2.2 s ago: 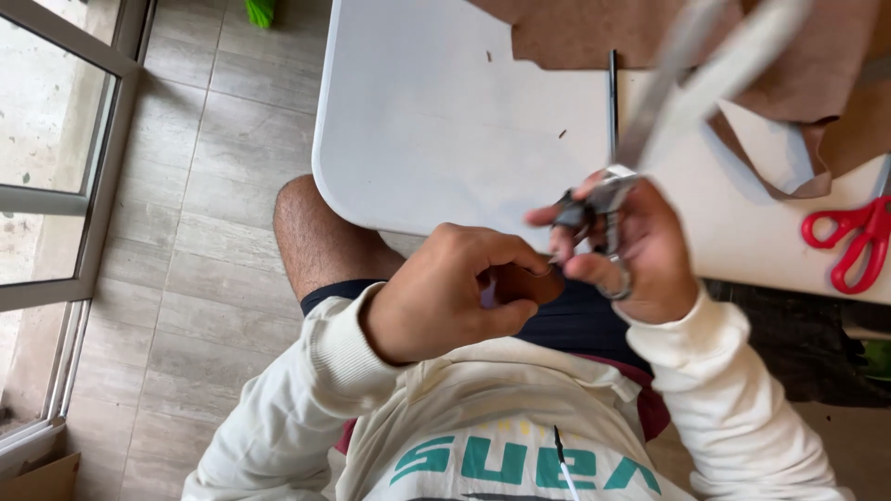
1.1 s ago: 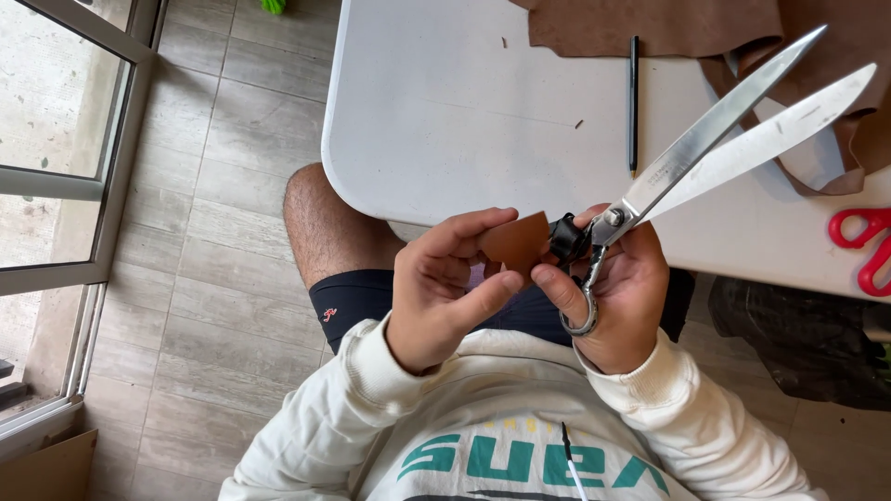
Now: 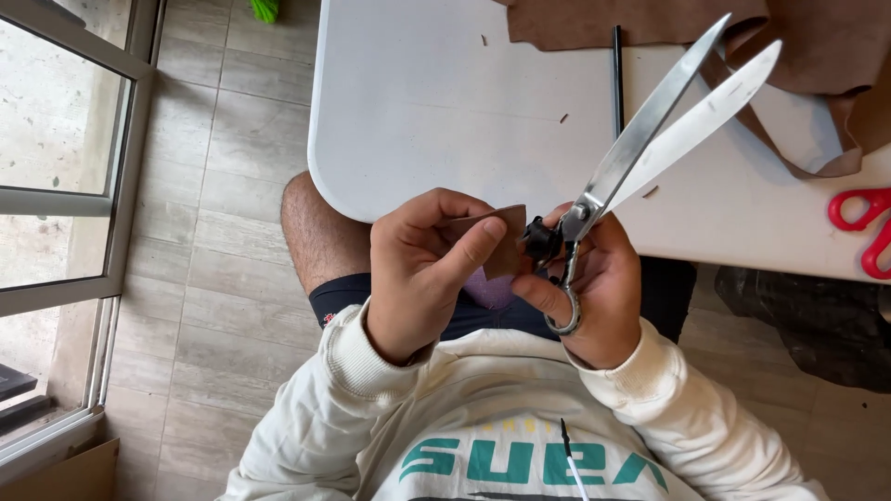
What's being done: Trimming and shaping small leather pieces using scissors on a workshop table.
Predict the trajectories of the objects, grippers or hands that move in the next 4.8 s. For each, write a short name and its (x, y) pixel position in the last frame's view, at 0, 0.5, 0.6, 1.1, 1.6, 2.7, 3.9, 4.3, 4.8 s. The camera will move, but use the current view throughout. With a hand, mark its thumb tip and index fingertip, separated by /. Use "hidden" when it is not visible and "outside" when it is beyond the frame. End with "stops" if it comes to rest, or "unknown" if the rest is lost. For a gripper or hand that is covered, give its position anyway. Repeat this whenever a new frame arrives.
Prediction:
large silver tailor's scissors: (585, 212) (589, 219) (586, 220) (537, 255) (525, 270) (528, 270) (556, 270) (645, 200) (676, 176)
small shaped brown leather piece: (498, 237) (499, 244) (500, 245) (505, 261) (506, 266) (510, 267) (501, 277) (533, 273) (529, 263)
left hand: (497, 223)/(492, 225) (434, 204)/(488, 222) (469, 215)/(491, 218) (503, 243)/(492, 234) (506, 240)/(493, 240) (509, 245)/(495, 242) (493, 241)/(486, 232) (545, 269)/(525, 233) (515, 261)/(509, 229)
right hand: (519, 286)/(553, 226) (527, 285)/(562, 232) (526, 289)/(561, 232) (520, 320)/(508, 278) (501, 332)/(502, 313) (492, 325)/(512, 316) (526, 322)/(528, 278) (573, 259)/(587, 219) (605, 220)/(621, 198)

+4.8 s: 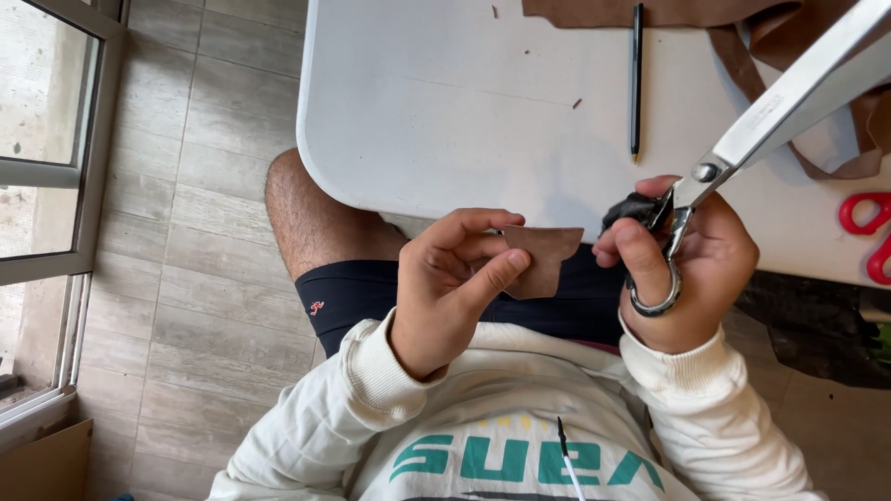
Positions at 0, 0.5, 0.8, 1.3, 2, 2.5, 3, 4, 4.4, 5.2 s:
large silver tailor's scissors: (704, 173) (673, 185) (668, 185) (647, 209) (623, 231) (635, 219) (628, 223) (627, 246) (646, 238) (599, 253)
small shaped brown leather piece: (540, 259) (534, 242) (554, 242) (552, 237) (530, 242) (539, 257) (537, 266) (536, 263) (534, 276) (527, 255)
left hand: (525, 257)/(519, 222) (518, 243)/(504, 233) (517, 248)/(530, 241) (541, 241)/(536, 213) (522, 234)/(527, 233) (531, 241)/(535, 245) (542, 243)/(534, 250) (527, 241)/(532, 251) (522, 237)/(531, 257) (523, 243)/(525, 250)
right hand: (625, 217)/(640, 193) (581, 238)/(612, 203) (576, 228)/(610, 200) (556, 244)/(596, 209) (541, 264)/(583, 224) (549, 259)/(591, 217) (550, 263)/(586, 222) (548, 285)/(588, 240) (565, 273)/(596, 233) (535, 273)/(574, 236)

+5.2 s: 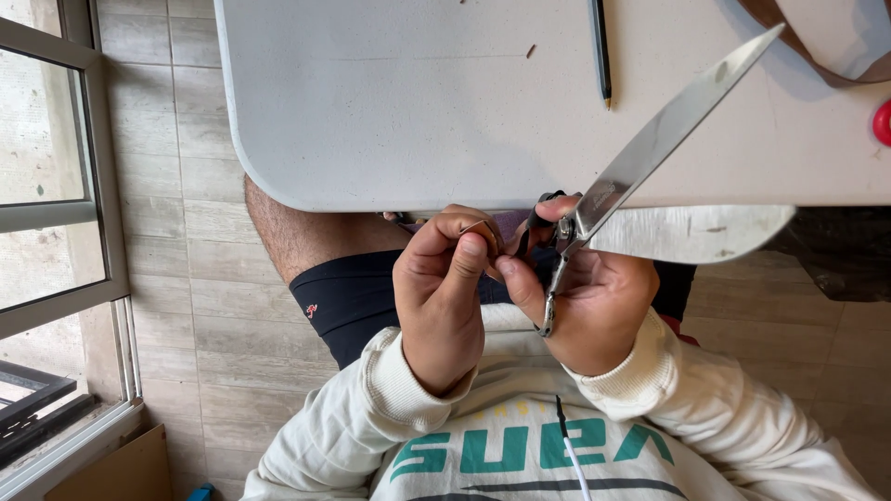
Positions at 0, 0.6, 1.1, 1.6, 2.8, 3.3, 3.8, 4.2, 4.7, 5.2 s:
large silver tailor's scissors: (571, 230) (568, 239) (581, 242) (599, 271) (549, 275) (594, 263) (555, 265) (570, 257) (567, 278) (566, 277)
small shaped brown leather piece: (489, 245) (481, 246) (485, 256) (495, 291) (487, 289) (485, 291) stops
left hand: (476, 235)/(484, 241) (461, 240)/(468, 243) (455, 249)/(465, 252) (462, 290)/(471, 290) (443, 281)/(445, 291) (429, 273)/(434, 284) (446, 283)/(450, 292) (446, 283)/(455, 287) (458, 295)/(455, 280) (462, 294)/(442, 267)
right hand: (503, 262)/(542, 214) (500, 272)/(544, 223) (507, 270)/(543, 230) (525, 300)/(562, 249) (498, 362)/(534, 261) (517, 302)/(554, 269) (492, 327)/(526, 259) (494, 300)/(536, 250) (498, 309)/(541, 261) (498, 306)/(542, 259)

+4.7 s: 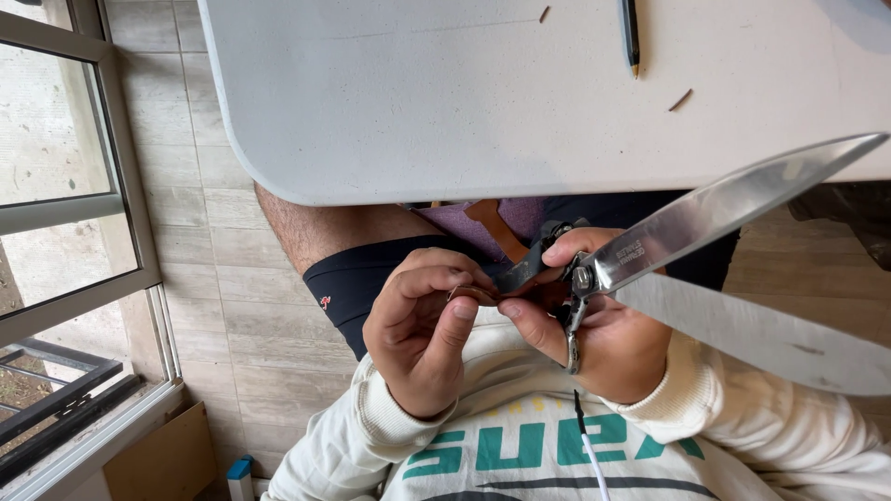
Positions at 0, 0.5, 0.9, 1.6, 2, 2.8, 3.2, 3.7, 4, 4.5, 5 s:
large silver tailor's scissors: (586, 276) (584, 274) (592, 280) (600, 290) (597, 282) (666, 343) (658, 327) (620, 266) (589, 267) (638, 232) (675, 217)
small shaped brown leather piece: (490, 294) (489, 292) (494, 296) (492, 304) (492, 306) (494, 379) (493, 368) (488, 325) (478, 312) (480, 322) (479, 263)
left hand: (464, 300)/(461, 283) (470, 297)/(447, 270) (478, 302)/(449, 279) (475, 311)/(449, 285) (456, 313)/(432, 288) (487, 404)/(438, 451) (465, 394)/(465, 375) (468, 335)/(441, 308) (468, 327)/(444, 304) (446, 332)/(466, 344) (481, 295)/(488, 295)
right hand: (510, 308)/(557, 256) (510, 306)/(558, 255) (515, 307)/(561, 258) (516, 310)/(569, 261) (516, 319)/(565, 259) (531, 366)/(586, 308) (535, 361)/(577, 303) (527, 346)/(560, 271) (505, 342)/(541, 269) (527, 306)/(571, 246) (542, 279)/(600, 227)

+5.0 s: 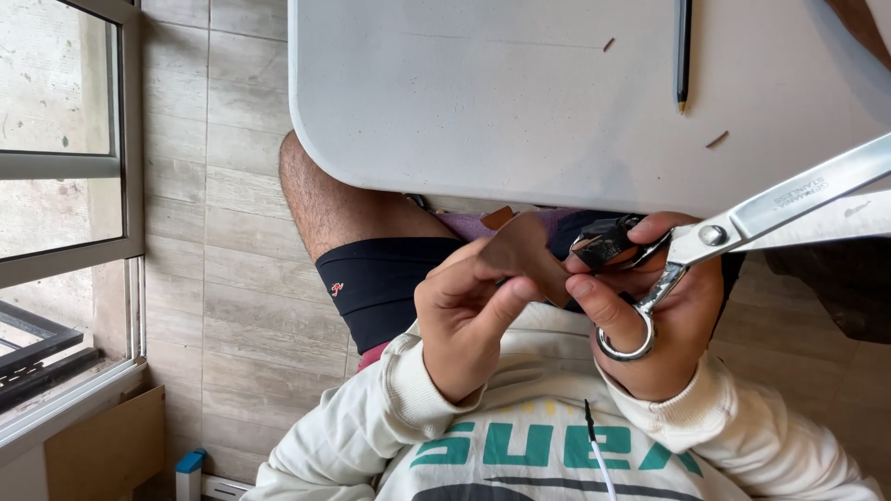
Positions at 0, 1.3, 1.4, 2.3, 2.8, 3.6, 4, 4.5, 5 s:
large silver tailor's scissors: (711, 235) (651, 176) (640, 188) (685, 224) (646, 242) (590, 299) (556, 312) (547, 306) (547, 306)
small shaped brown leather piece: (525, 256) (553, 301) (546, 302) (515, 250) (510, 257) (472, 250) (469, 234) stops
left hand: (531, 281)/(532, 285) (526, 293)/(517, 307) (516, 286)/(508, 302) (484, 284)/(532, 231) (524, 299)/(523, 230) (499, 283)/(484, 199) (511, 266)/(466, 184) stops
right hand: (578, 279)/(638, 237) (566, 269)/(600, 210) (566, 279)/(595, 221) (569, 281)/(620, 238) (535, 294)/(588, 257) (565, 356)/(558, 300) (538, 368)/(535, 318) (526, 357)/(544, 340) (527, 351)/(533, 319)

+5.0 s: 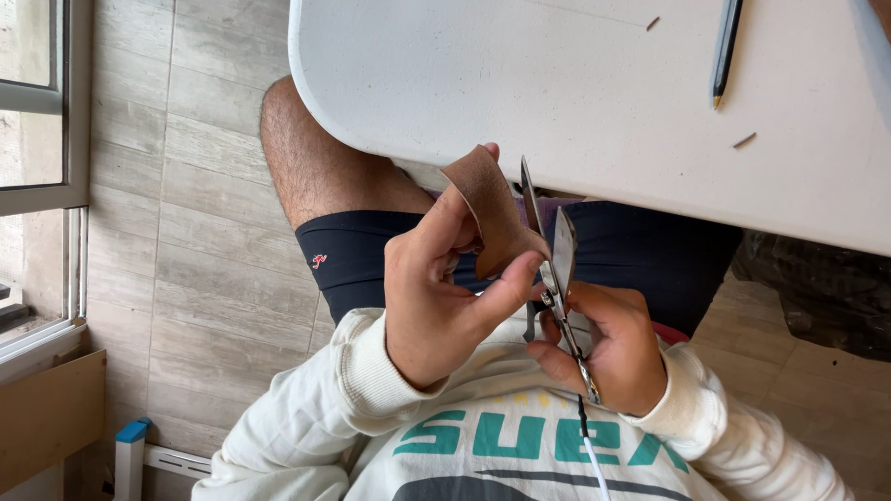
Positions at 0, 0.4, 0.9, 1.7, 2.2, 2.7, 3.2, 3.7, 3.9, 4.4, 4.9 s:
right hand: (528, 343)/(536, 310) (530, 341)/(555, 335) (533, 334)/(560, 333) (535, 336)/(541, 305) (534, 340)/(553, 335) (532, 340)/(535, 313) (537, 337)/(541, 321) (543, 335)/(549, 332) (550, 334)/(555, 323) (542, 345)/(542, 327) (539, 341)/(540, 323)

